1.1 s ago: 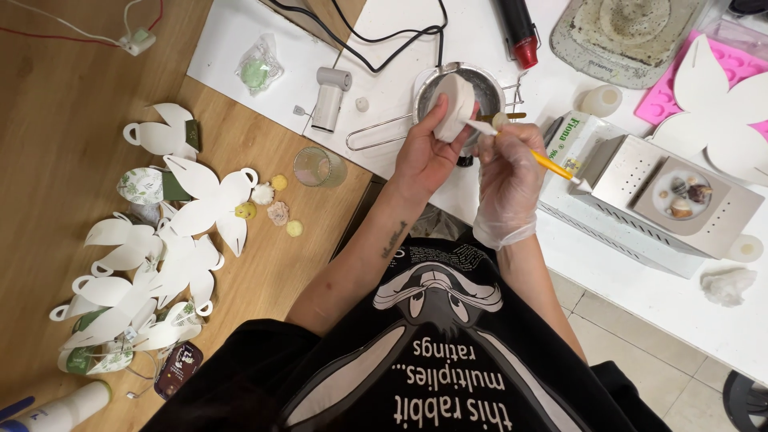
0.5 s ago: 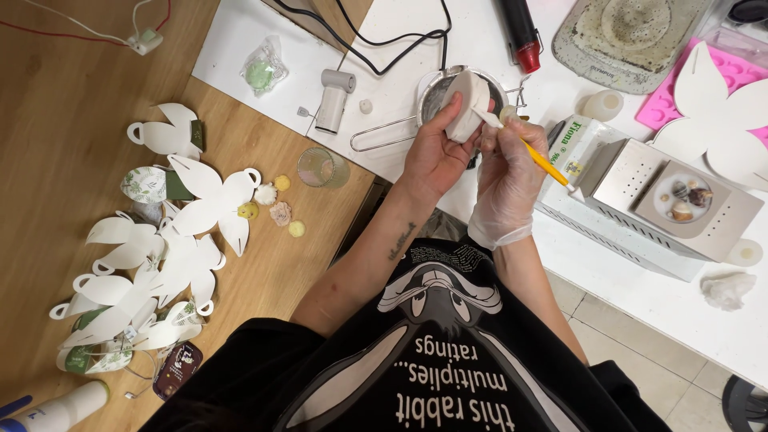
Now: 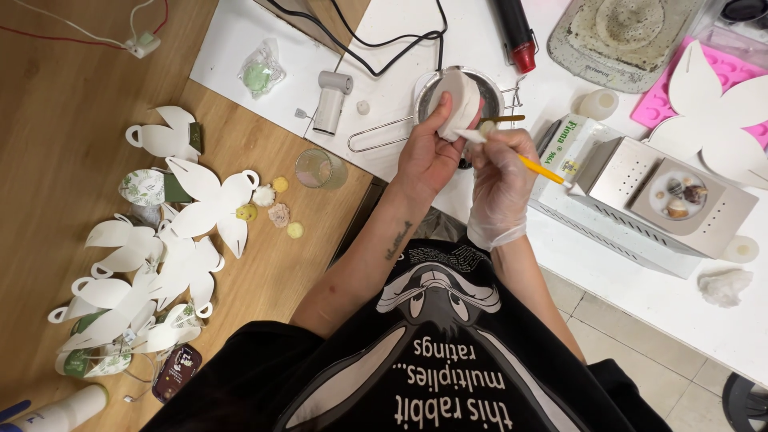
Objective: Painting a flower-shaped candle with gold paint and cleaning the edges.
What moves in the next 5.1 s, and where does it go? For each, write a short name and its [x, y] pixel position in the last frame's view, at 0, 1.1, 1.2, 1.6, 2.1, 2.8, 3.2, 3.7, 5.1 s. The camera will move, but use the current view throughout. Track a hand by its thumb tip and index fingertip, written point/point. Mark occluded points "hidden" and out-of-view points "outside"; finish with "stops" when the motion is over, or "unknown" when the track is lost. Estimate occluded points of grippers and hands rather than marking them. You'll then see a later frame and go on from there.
round white silicone mold: [458, 104] [437, 105] [426, 107] [429, 116] [447, 140] [443, 149] [436, 149] [435, 151] [478, 172]
yellow-handled tool with white tips: [528, 163] [602, 186] [686, 236] [731, 322] [625, 332] stops
left hand: [443, 97]/[458, 91] [433, 100]/[440, 92] [428, 101]/[433, 94] [425, 108]/[436, 100] [447, 132]/[452, 123] [441, 136]/[450, 124] [431, 136]/[441, 127] [428, 137]/[440, 132] [480, 184]/[486, 146]
right hand: [495, 145]/[497, 143] [571, 134]/[564, 136] [628, 155]/[608, 162] [688, 268]/[675, 282] outside [454, 145]/[437, 138] [436, 161]/[429, 144] [427, 177]/[430, 147] [497, 163]/[486, 141]

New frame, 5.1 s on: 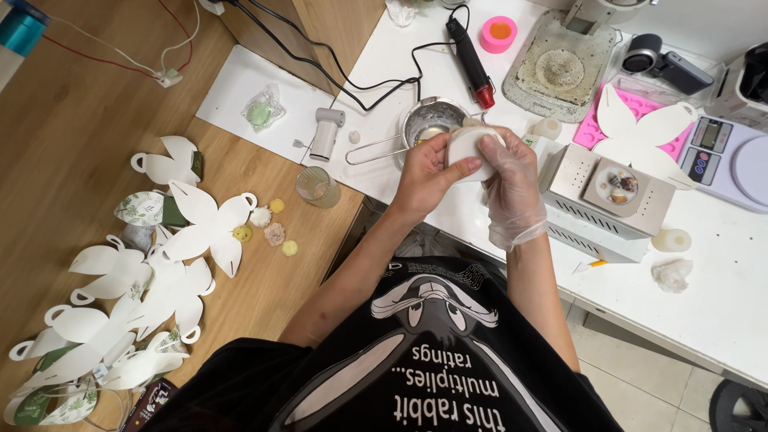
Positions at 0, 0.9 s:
left hand: [476, 161]/[477, 137] [435, 117]/[464, 124]
right hand: [490, 138]/[479, 128] [490, 139]/[505, 95]

